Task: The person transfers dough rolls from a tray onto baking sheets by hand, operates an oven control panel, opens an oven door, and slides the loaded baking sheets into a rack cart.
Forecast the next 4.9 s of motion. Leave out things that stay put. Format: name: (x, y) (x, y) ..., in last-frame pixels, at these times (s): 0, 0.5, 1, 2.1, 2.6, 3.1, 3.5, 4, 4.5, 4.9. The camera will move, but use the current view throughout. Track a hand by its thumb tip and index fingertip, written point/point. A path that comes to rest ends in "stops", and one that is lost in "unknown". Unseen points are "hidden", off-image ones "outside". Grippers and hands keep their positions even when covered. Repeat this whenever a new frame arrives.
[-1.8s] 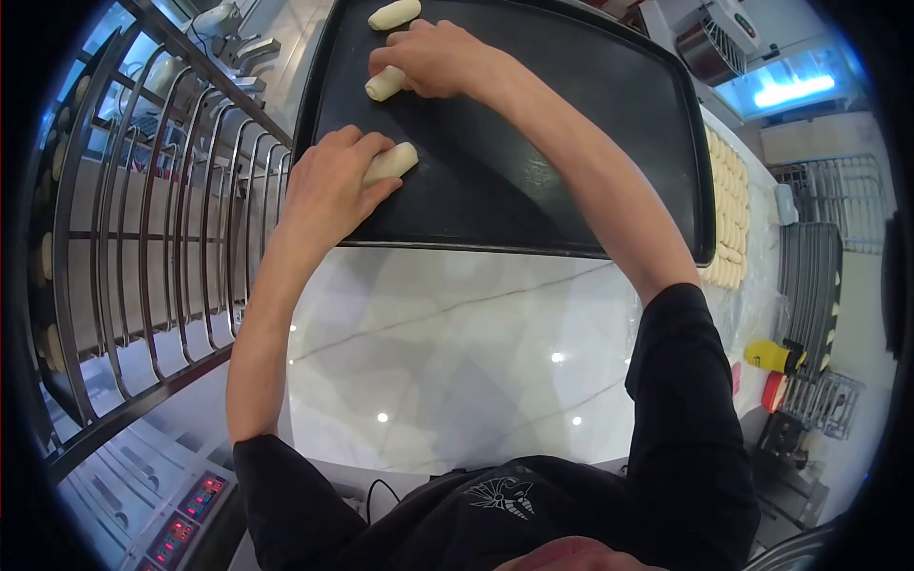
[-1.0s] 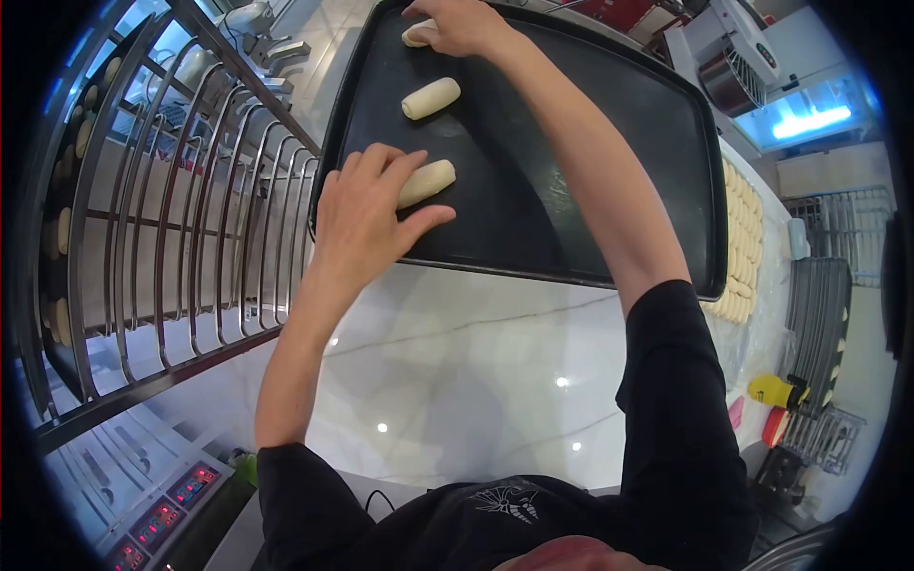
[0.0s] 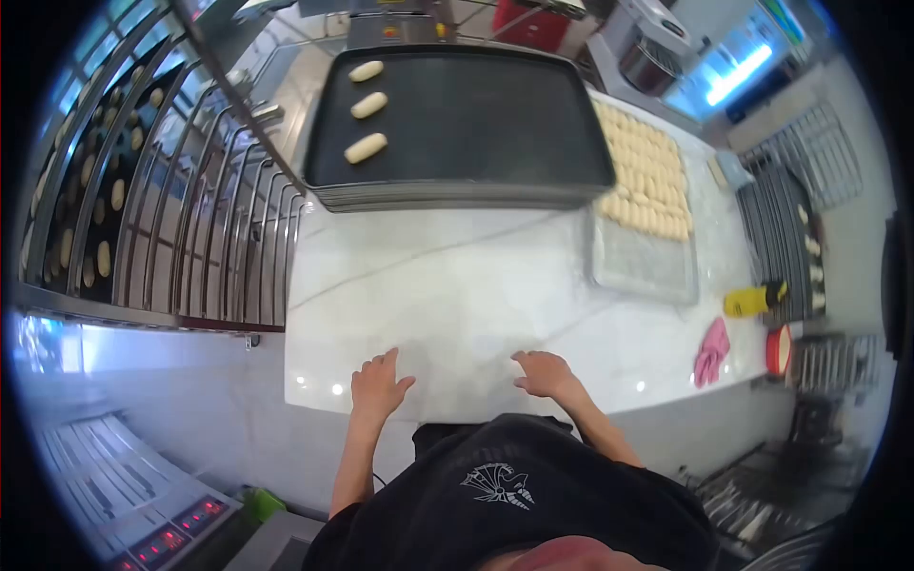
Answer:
left hand: (408, 382)/(391, 352) (474, 495)/(453, 476) outside (75, 468)/(82, 465) (101, 514)/(105, 532) (166, 486)/(175, 493) (205, 498)/(214, 505) stops
right hand: (509, 376)/(508, 353) (533, 447)/(526, 428) (441, 547)/(430, 530) (117, 461)/(112, 457) (78, 378)/(71, 364) (118, 375)/(118, 366) (143, 415)/(144, 413) (159, 401)/(160, 399) (159, 404)/(161, 403) (155, 394)/(157, 393)

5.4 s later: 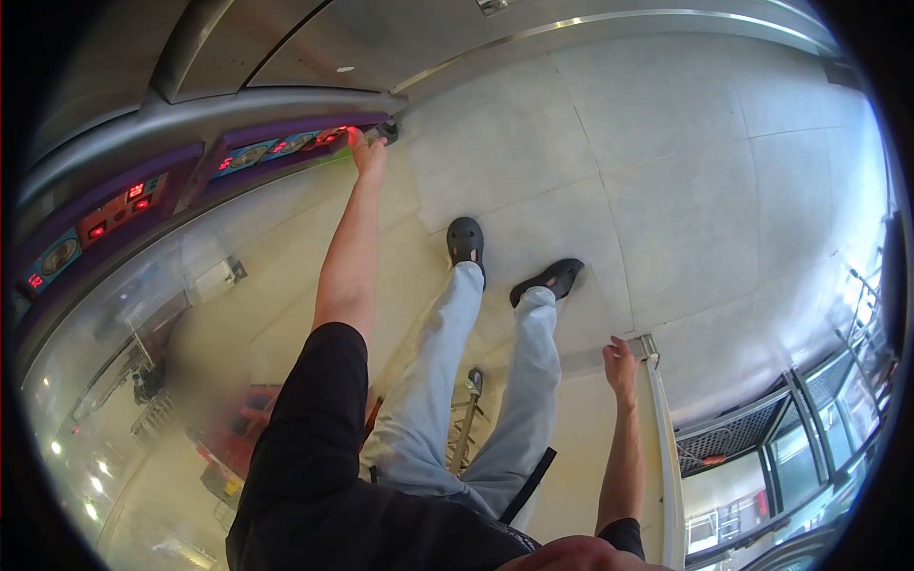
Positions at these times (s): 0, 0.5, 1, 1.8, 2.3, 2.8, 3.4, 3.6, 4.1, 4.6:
steel oven door with bar handle: (543, 6) (543, 6) outside (720, 76) (733, 78) (759, 95) hidden hidden outside outside
left hand: (373, 139)/(351, 123) (379, 155)/(374, 138) (459, 389)/(458, 359) (459, 365)/(452, 332) (458, 362)/(451, 332) (456, 368)/(449, 338) (474, 384)/(465, 356) (481, 380)/(475, 353) (357, 383)/(345, 340) unknown
right hand: (607, 348)/(614, 336) (663, 85)/(635, 67) outside (681, 136)/(643, 122) (680, 136)/(642, 122) (682, 132)/(646, 118) (707, 47)/(656, 28) outside (565, 410)/(572, 395) outside/(184, 567)

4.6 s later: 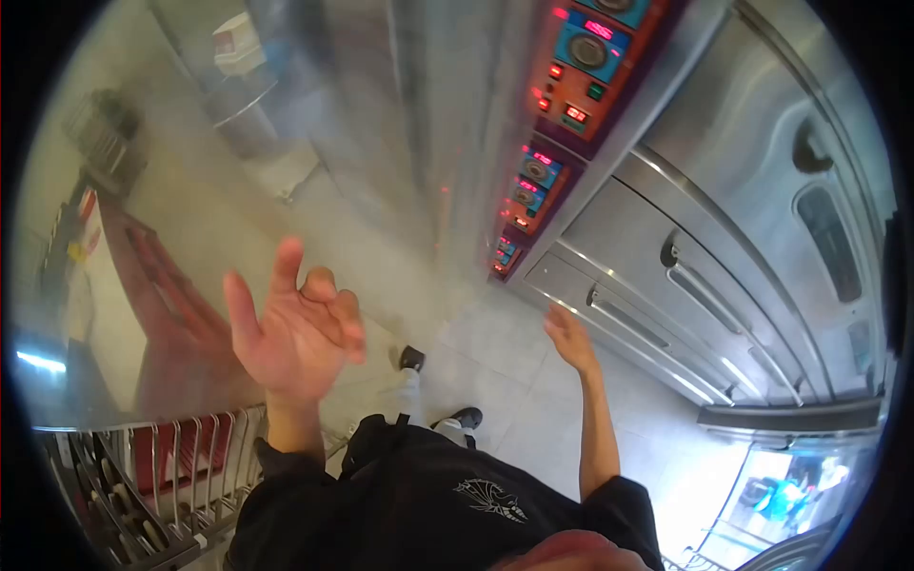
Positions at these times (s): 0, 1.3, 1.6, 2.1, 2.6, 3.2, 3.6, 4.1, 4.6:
pale dough roll: hidden hidden hidden hidden (64, 300) (76, 308) (75, 307) (62, 298) (64, 318)
left hand: (226, 304)/(300, 242) (144, 265)/(138, 272) (130, 267)/(125, 278) (90, 311)/(86, 321) (99, 305)/(96, 320) (89, 282)/(89, 296) (85, 288)/(86, 301) (77, 289)/(74, 301) (69, 315)/(65, 323)
right hand: (546, 327)/(552, 307) (224, 226)/(221, 223) (161, 226)/(156, 226) (108, 267)/(105, 268) (76, 293)/(76, 295) (75, 315)/(74, 317) (75, 315)/(74, 314) (64, 302)/(62, 301) (64, 309)/(63, 314)

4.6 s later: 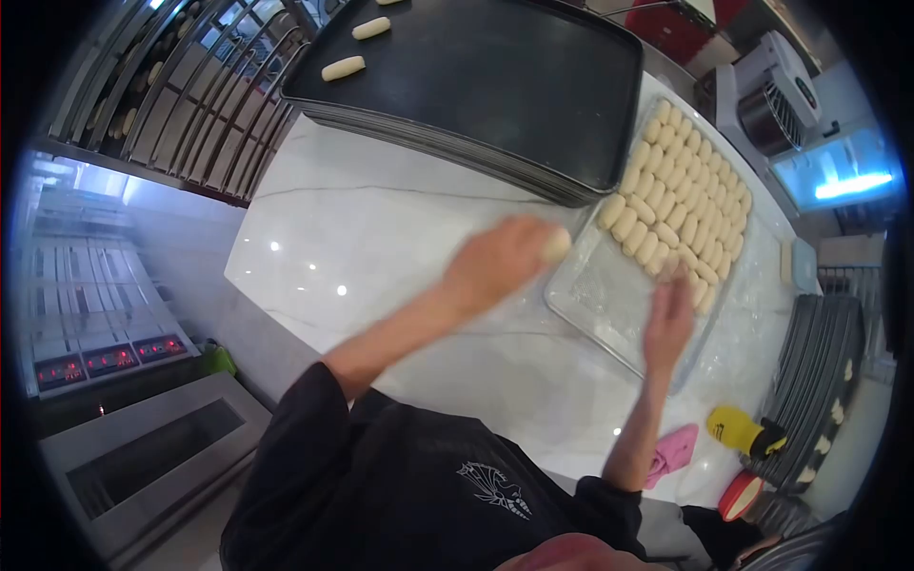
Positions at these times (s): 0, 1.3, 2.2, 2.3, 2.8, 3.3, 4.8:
pale dough roll: (551, 246) (406, 72) stops
pale dough roll: hidden (699, 274) (479, 86) (482, 92) (491, 91) (518, 98) (488, 90)
pale dough roll: (697, 294) (697, 294) (697, 294) (697, 294) (697, 294) (701, 294) (571, 126)
left hand: (544, 267)/(553, 228) (413, 80)/(414, 56) (481, 101)/(482, 77) (480, 105)/(479, 85) (490, 100)/(482, 77) (503, 134)/(507, 102) (495, 100)/(495, 76)
right hand: (662, 284)/(680, 264) (705, 271)/(705, 267) (601, 113)/(600, 92) (681, 165)/(683, 150) (708, 278)/(706, 292) (702, 285)/(709, 286) (576, 129)/(603, 116)

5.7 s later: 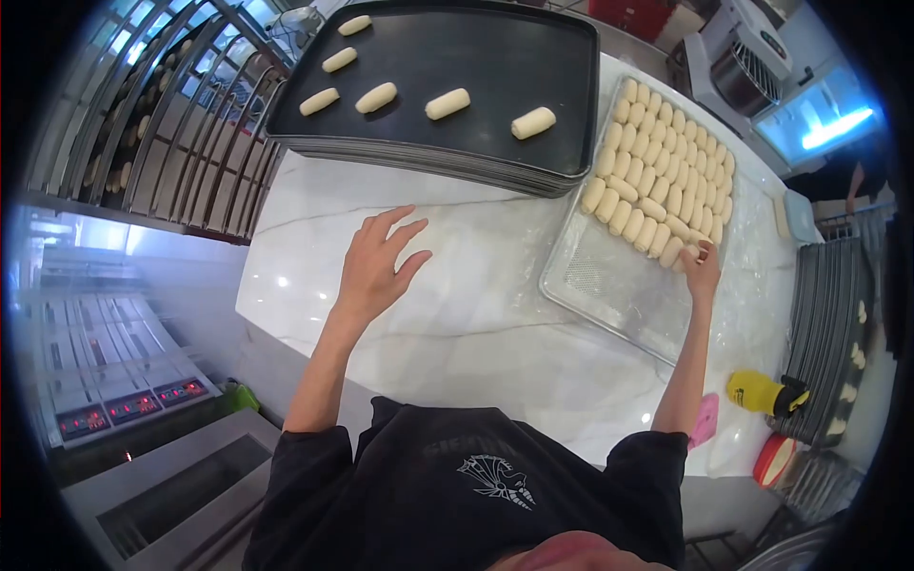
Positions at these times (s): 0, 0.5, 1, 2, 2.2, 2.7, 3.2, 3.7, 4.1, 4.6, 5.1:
pale dough roll: (671, 251) (652, 259) (399, 194) (415, 53) (413, 54) (402, 52) stops
pale dough roll: (685, 258) (672, 277) (422, 197) (418, 21) stops
pale dough roll: (658, 243) (658, 243) (658, 243) (658, 243) (658, 243) (658, 243) (658, 243) (657, 240) (662, 240) (557, 190) (478, 58)
left hand: (426, 257)/(425, 226) (397, 226)/(401, 189) (399, 196)/(419, 168) (411, 57)/(410, 42) (408, 59)/(408, 41) (395, 59)/(392, 37) (354, 176)/(363, 155) (446, 364)/(450, 338) (489, 366)/(496, 333) (552, 211)/(548, 166) (479, 66)/(475, 51)
right hand: (685, 250)/(697, 246) (663, 278)/(683, 268) (413, 187)/(426, 167) (411, 9)/(427, 5) (402, 28)/(405, 13) (417, 21)/outside (699, 252)/(706, 245) (653, 216)/(663, 229) (653, 229)/(676, 223) (578, 189)/(586, 172) (464, 113)/(456, 91)

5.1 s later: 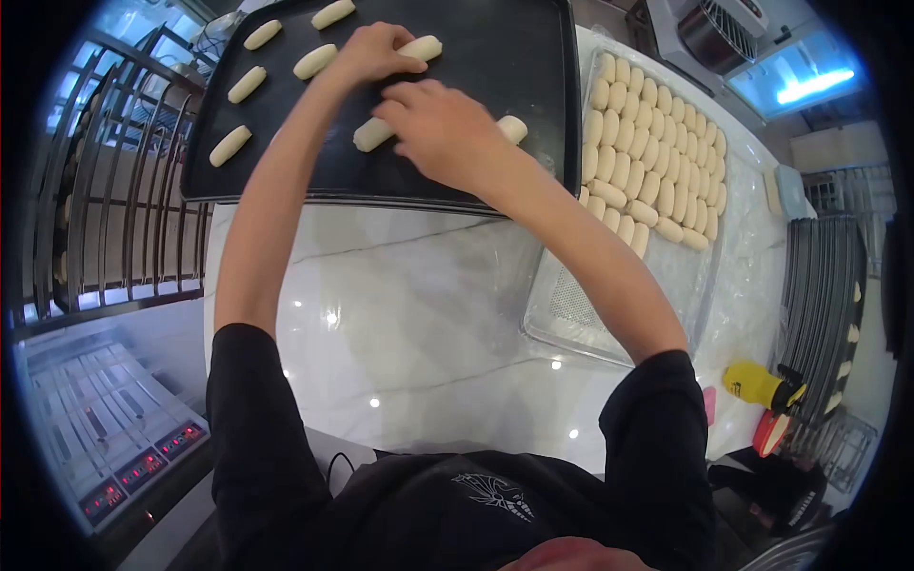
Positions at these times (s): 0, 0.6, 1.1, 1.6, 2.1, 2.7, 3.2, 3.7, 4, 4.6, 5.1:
pale dough roll: (638, 240) (638, 240) (638, 240) (640, 243) (649, 298) (515, 69) stops
pale dough roll: (626, 231) (626, 231) (626, 231) (626, 231) (626, 231) (626, 231) (624, 235) (626, 260) (627, 296) (418, 3) (427, 9)
left hand: (418, 63)/(410, 42) (406, 52)/(389, 25) (393, 143)/(379, 117) (397, 145)/(381, 116) (595, 344)/(608, 296) (516, 84)/(508, 60) (517, 77)/(504, 44) (560, 271)/(571, 227) (601, 325)/(628, 283) (418, 12)/outside (438, 9)/outside
right hand: (403, 144)/(388, 115) (396, 141)/(394, 121) (647, 226)/(653, 236) (637, 234)/(653, 232) (650, 298)/(668, 275) (643, 230)/(657, 229) (621, 222)/(631, 225) (619, 267)/(637, 251) (612, 304)/(619, 269) (615, 208)/(620, 219) (608, 221)/(622, 215)

